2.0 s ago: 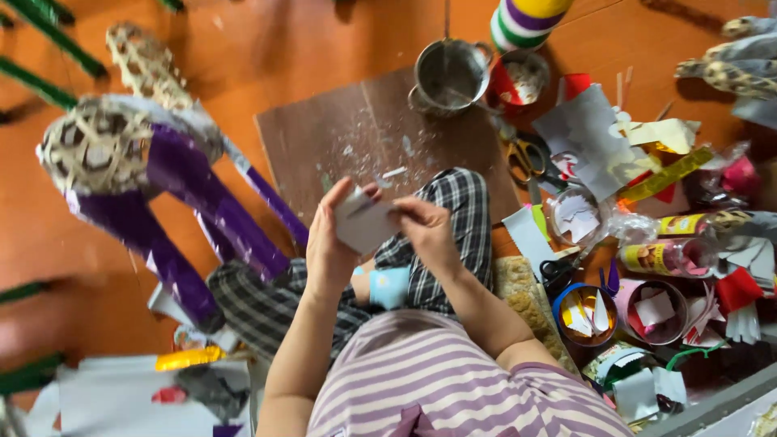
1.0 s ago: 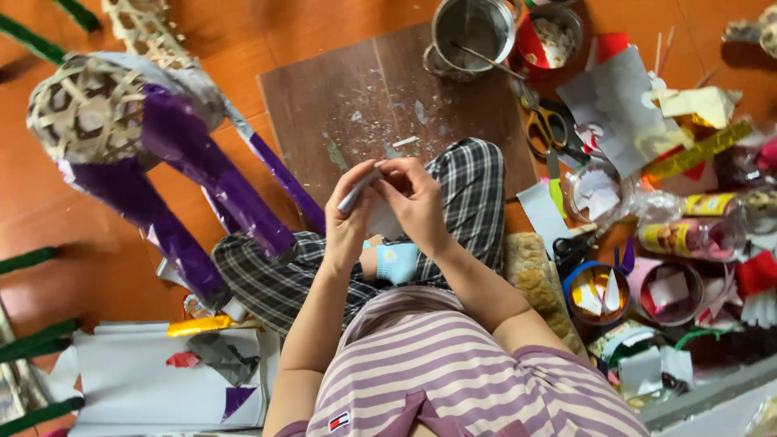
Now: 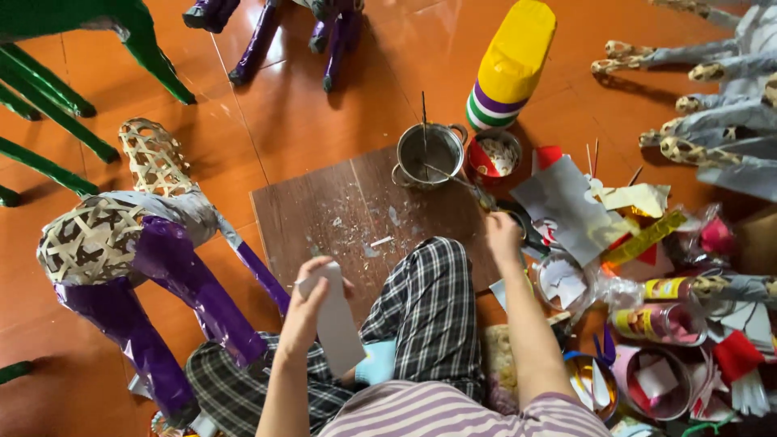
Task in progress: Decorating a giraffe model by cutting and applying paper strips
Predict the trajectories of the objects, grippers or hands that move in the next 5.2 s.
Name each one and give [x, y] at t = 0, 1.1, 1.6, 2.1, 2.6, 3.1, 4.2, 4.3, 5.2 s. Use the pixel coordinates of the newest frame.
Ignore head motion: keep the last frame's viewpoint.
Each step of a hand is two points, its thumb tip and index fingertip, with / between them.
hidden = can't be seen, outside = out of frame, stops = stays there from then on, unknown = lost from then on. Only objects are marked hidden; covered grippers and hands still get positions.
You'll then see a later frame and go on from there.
stack of purple-and-white paper strips: [335, 318] [356, 294] [350, 299] [354, 327] [367, 322] [355, 304] [352, 335] [351, 332] [365, 324]
gold-handled scissors: [488, 204] [454, 259] [385, 350] [399, 349] [392, 357] [384, 307] [396, 344] [395, 343] [410, 333]
left hand: [326, 279]/[328, 260] [337, 289]/[327, 264] [323, 301]/[318, 273] [351, 322]/[355, 300] [358, 328]/[359, 322] [339, 317]/[345, 312] [354, 346]/[342, 295] [348, 341]/[339, 296] [347, 331]/[362, 299]
right hand: [485, 223]/[485, 217] [452, 295]/[450, 267] [414, 361]/[380, 347] [421, 327]/[388, 350] [398, 334]/[384, 354] [381, 314]/[380, 290] [428, 329]/[379, 354] [429, 327]/[379, 351] [416, 309]/[401, 327]

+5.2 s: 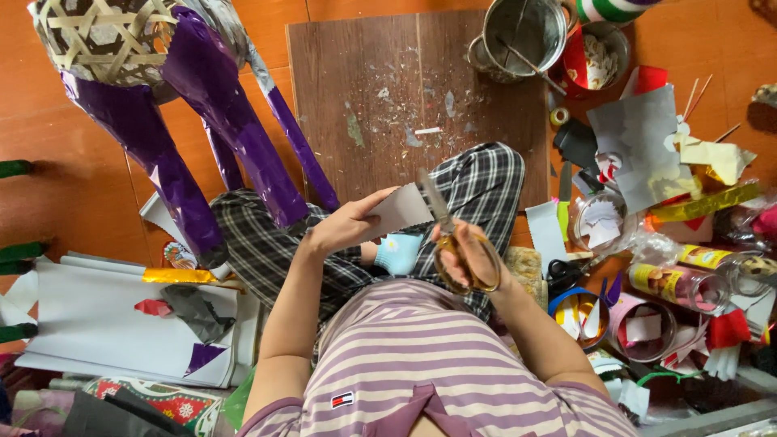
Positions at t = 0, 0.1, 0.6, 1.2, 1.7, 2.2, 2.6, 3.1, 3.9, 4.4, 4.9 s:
stack of purple-and-white paper strips: [391, 214] [380, 207] [385, 202] [376, 143] [357, 138] stops
gold-handled scissors: [452, 237] [488, 207] [521, 207] stops
thin glue stick: [534, 68] [534, 68] [534, 68] [540, 52] [502, 62] [452, 117] [347, 141] [370, 202] [370, 181] [367, 150] [369, 151]
purple-and-white paper strip: hidden hidden hidden [370, 140] [371, 141] [367, 146] [367, 151] [361, 147] [360, 164] [361, 169] [362, 173]
left hand: [377, 217]/[401, 187] [376, 214]/[393, 180] [400, 191]/[399, 183] [371, 179]/[367, 178] [365, 176]/[364, 170] [368, 176]/[368, 176] [374, 184]/[372, 187] [358, 184]/[360, 183] [359, 192]/[358, 192] stops
right hand: [464, 214]/[435, 227] [480, 198]/[467, 200] [476, 186]/[477, 172] [535, 70]/[532, 64] [489, 100]/[498, 82] [460, 118]/[452, 114] [386, 164]/[371, 149] [401, 227]/[393, 218] [398, 210]/[392, 196] [389, 180]/[382, 165] [394, 182]/[386, 165]

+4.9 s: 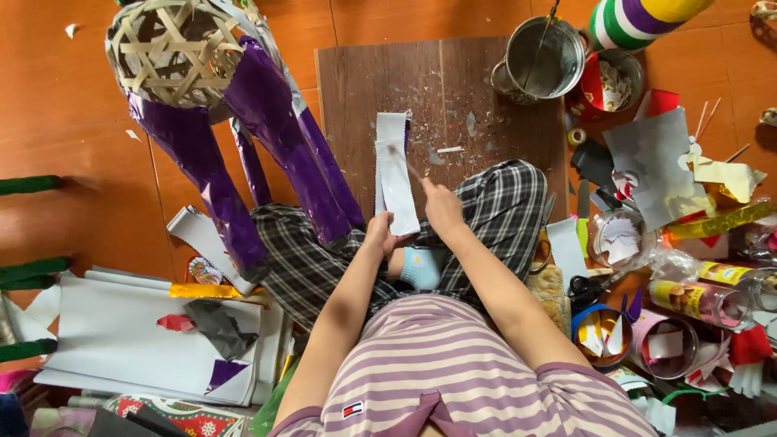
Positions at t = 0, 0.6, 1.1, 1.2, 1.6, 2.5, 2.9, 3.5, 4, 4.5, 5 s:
thin glue stick: [409, 166] [476, 133] [538, 99] stops
purple-and-white paper strip: [396, 188] [403, 192] [423, 214] [417, 234] [339, 238] [227, 118] [234, 114] [223, 118] [220, 112] [226, 111] [197, 122]
woven bamboo giraffe model with purple legs: [192, 75] [192, 75] [192, 75] [192, 75] [192, 75] [192, 75] [192, 75] [192, 75] [201, 77] [210, 74] [193, 85]
left hand: [396, 212]/[392, 211] [398, 208]/[402, 203] [412, 228]/[409, 213] [406, 234]/[407, 230] [262, 274]/[265, 271] [144, 153]/[157, 152] [162, 140]/[175, 141] [123, 105]/[180, 123] [146, 107]/[186, 113] [160, 140]/[199, 123] [270, 184]/[292, 170]
right hand: [432, 196]/[424, 181] [464, 149]/[468, 142] [430, 223]/[426, 219] [425, 233]/[417, 220] [401, 218]/[397, 211] [301, 73]/[297, 87] [298, 75]/[300, 100] [290, 76]/[292, 97] [307, 83]/[295, 49] [284, 101]/[264, 78] [358, 161]/[348, 151]

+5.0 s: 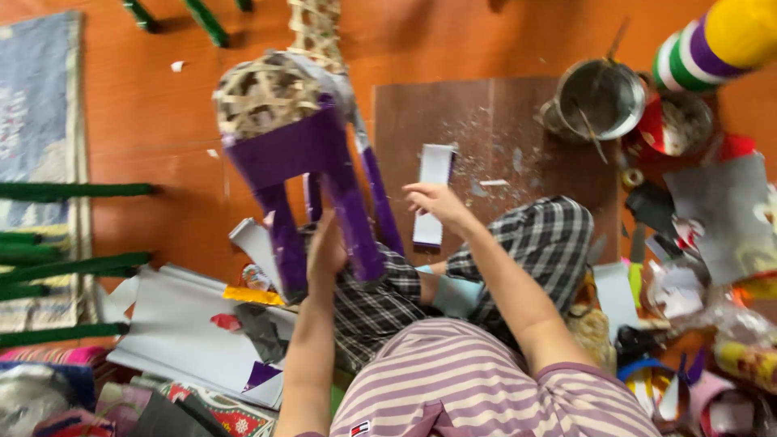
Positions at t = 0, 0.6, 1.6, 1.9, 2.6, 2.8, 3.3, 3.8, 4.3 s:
thin glue stick: [592, 136] [600, 134] [559, 129] [529, 137] [421, 217] [428, 246] [449, 241] [420, 186] [422, 183]
purple-and-white paper strip: [433, 188] [428, 198] [436, 191] [433, 194] [424, 197] [425, 191] [416, 196] [427, 207] [426, 208]
left hand: [329, 207]/[349, 196] [427, 240]/[407, 219] [422, 222]/[419, 219] [430, 220]/[426, 220] [425, 232]/[423, 229] [422, 226]/[423, 225] [418, 221]/[411, 225] [427, 236]/[425, 234] [427, 236]/[424, 232]
right hand: [411, 192]/[402, 182] [586, 153]/[586, 152] [559, 158]/[544, 164] [541, 169]/[532, 162] [455, 249]/[444, 230] [463, 280]/[455, 265] [476, 280]/[470, 263] [442, 211]/[431, 198] [451, 208]/[439, 192]

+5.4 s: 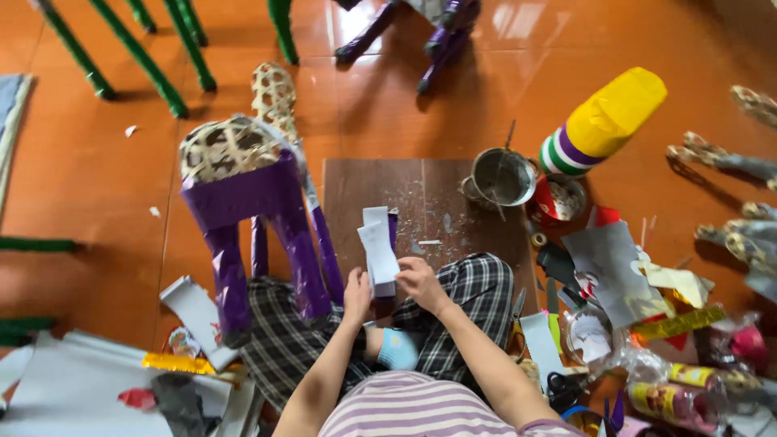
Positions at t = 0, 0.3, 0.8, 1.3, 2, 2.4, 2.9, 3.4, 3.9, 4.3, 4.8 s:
purple-and-white paper strip: [378, 251] [382, 261] [259, 197] [226, 170] [233, 176] [237, 176] [234, 173] [234, 174] [239, 178] [232, 177] [227, 179]
left hand: [371, 272]/[368, 268] [378, 265]/[378, 265] [160, 223]/[151, 220] [150, 196]/[147, 169] [166, 197]/[167, 177] [170, 199]/[177, 176] [176, 199]/[186, 183] [171, 197]/[185, 183] [184, 199]/[209, 210] [182, 199]/[203, 209] [175, 199]/[200, 211]
right hand: [395, 279]/[394, 280] [388, 270]/[387, 242] [332, 177]/[332, 173] [294, 155]/[292, 129] [292, 167]/[281, 155] [297, 174]/[288, 158] [282, 183]/[282, 153] [292, 193]/[288, 168] [292, 158]/[293, 177] [290, 169]/[288, 159] [273, 166]/[260, 156]

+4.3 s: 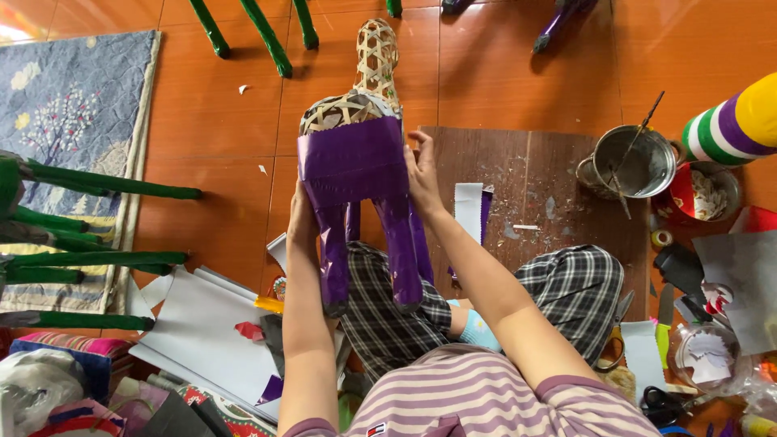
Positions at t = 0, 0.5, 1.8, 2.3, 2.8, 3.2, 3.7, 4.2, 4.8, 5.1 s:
thin glue stick: [622, 195] [622, 195] [608, 184] [585, 194] [506, 213] [460, 226] [467, 291] [490, 271] [536, 219] [609, 195]
purple-and-white paper strip: [352, 149] [349, 152] [330, 168] stops
purple-and-white paper strip: hidden hidden [455, 232] [450, 223] [456, 224] [458, 241] [455, 235] [459, 243] [458, 248] [470, 238]
woven bamboo giraffe model with purple legs: [352, 142] [349, 144] [334, 162] stops
left hand: [306, 170]/[323, 180] [300, 169]/[320, 182] [463, 275]/[439, 262] [451, 264]/[439, 251] [458, 263]/[448, 259] [459, 277]/[454, 267] [453, 268]/[453, 266] [453, 275]/[454, 274] [452, 277]/[449, 278] [467, 249]/[471, 245]
right hand: [411, 144]/[408, 133] [402, 144]/[386, 131] [597, 211]/[604, 195] [578, 220]/[566, 216] [520, 242]/[516, 234] [484, 252]/[476, 241] [497, 327]/[490, 312] [513, 317]/[504, 294] [538, 254]/[530, 231] [586, 234]/[588, 208]

